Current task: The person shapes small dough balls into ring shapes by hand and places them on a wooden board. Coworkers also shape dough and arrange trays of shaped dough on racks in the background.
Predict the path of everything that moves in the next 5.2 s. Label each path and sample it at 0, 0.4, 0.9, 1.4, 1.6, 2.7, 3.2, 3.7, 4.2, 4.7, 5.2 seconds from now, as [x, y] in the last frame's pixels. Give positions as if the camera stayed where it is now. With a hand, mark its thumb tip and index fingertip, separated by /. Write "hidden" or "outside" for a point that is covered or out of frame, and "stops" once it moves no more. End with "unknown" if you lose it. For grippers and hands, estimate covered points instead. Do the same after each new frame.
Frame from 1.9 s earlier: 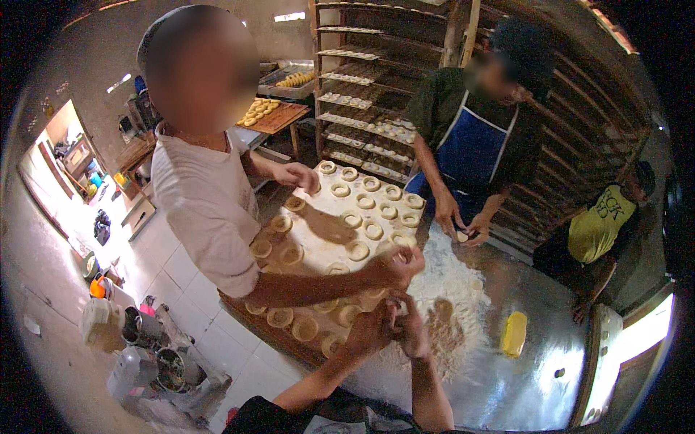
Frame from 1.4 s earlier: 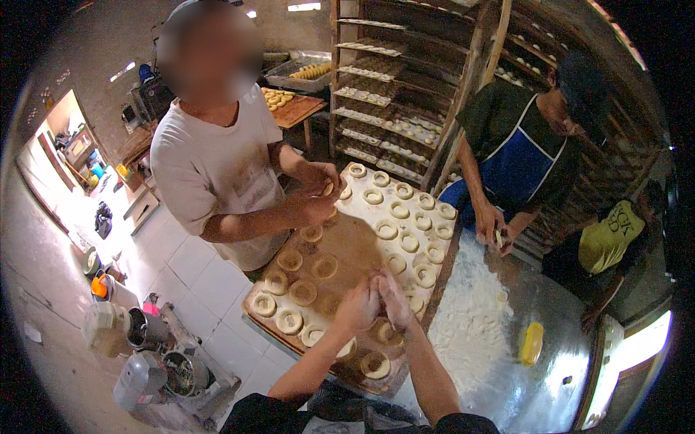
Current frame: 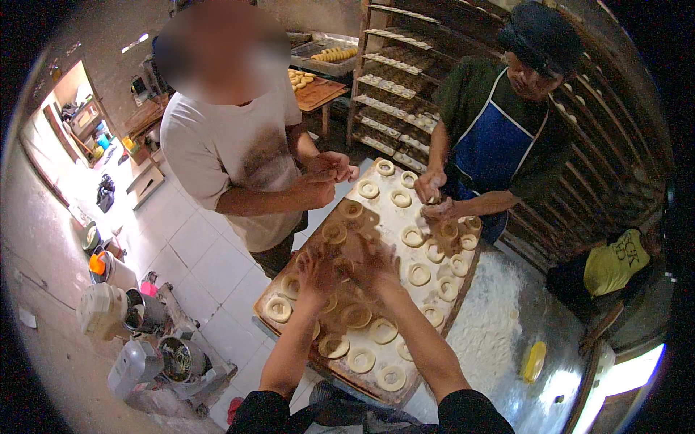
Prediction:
dough piece shaped into a ring: [347, 271] [384, 289] stops
left hand: [336, 268]/[325, 244] [351, 293]/[356, 276] [394, 344]/[395, 336] [427, 401]/[433, 396] [424, 400]/[431, 395] [416, 396]/[422, 386] [421, 395]/[426, 388] [421, 394]/[424, 385] [422, 392]/[424, 385] [418, 391]/[420, 386] [362, 417]/[365, 414]
right hand: [354, 268]/[364, 242] [379, 304]/[383, 285] [454, 367]/[456, 360] [460, 406]/[461, 399] [491, 416]/[492, 412] [499, 425]/[502, 425] [497, 421]/[502, 419] [501, 422]/[505, 421] [503, 421]/[505, 420] [507, 414]/[506, 413] [486, 407]/[487, 405]

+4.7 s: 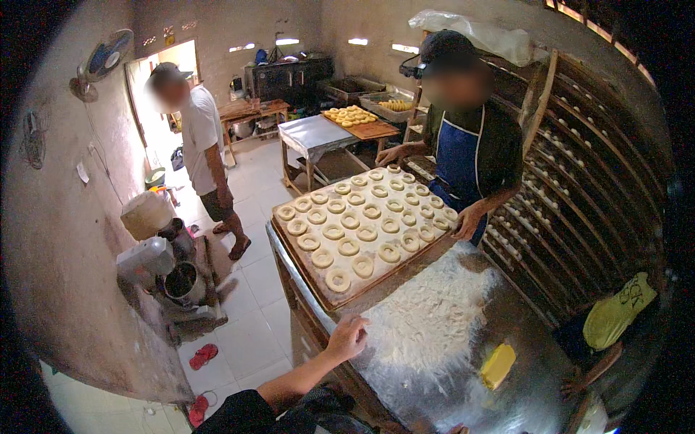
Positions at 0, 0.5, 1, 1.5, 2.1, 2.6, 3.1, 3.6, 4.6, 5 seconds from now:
dough piece shaped into a ring: hidden hidden hidden [326, 287] [434, 335] [429, 334] [429, 330] [399, 313] [343, 282] [336, 280]
round dough piece: hidden hidden hidden [324, 272] [417, 312] stops
left hand: [363, 335]/[365, 324] [305, 336]/[308, 331] [298, 288]/[298, 278] [319, 277]/[322, 268] [407, 321]/[418, 319] [422, 343]/[425, 336] [414, 338]/[426, 318] [395, 314]/[394, 314] [350, 283]/[350, 285] [333, 286]/[341, 266]
right hand: [456, 427]/[456, 427] [431, 397]/[432, 396] [354, 337]/[357, 333] [327, 306]/[337, 300] [431, 343]/[439, 342] [420, 346]/[434, 337] [442, 333]/[432, 325] [422, 323]/[401, 305] [363, 291]/[374, 291] [347, 296]/[368, 294]

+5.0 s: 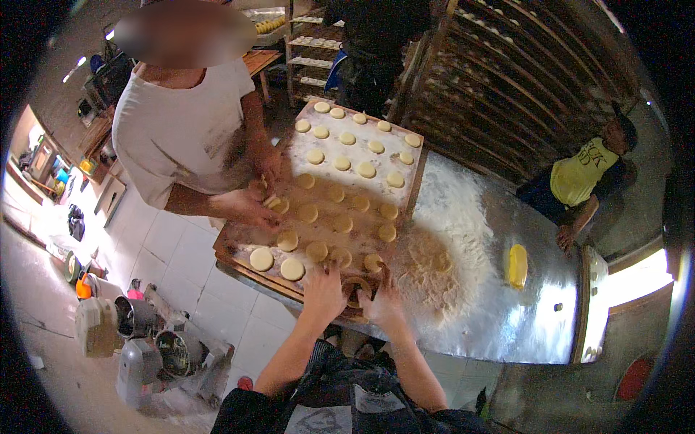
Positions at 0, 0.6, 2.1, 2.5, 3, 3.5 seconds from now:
round dough piece: [374, 263] [388, 268] [470, 290] [453, 296] [407, 279] [388, 264]
round dough piece: [341, 257] [333, 258] [450, 299] stops
left hand: [342, 286]/[335, 259] [334, 258]/[335, 250] [456, 292]/[463, 274] [435, 281]/[431, 273] [394, 262]/[390, 259] [388, 252]/[383, 252]
right hand: [365, 288]/[380, 270] [386, 271]/[394, 257] [456, 292]/[457, 269] [461, 273]/[439, 254] [425, 274]/[398, 248] [405, 265]/[389, 242]

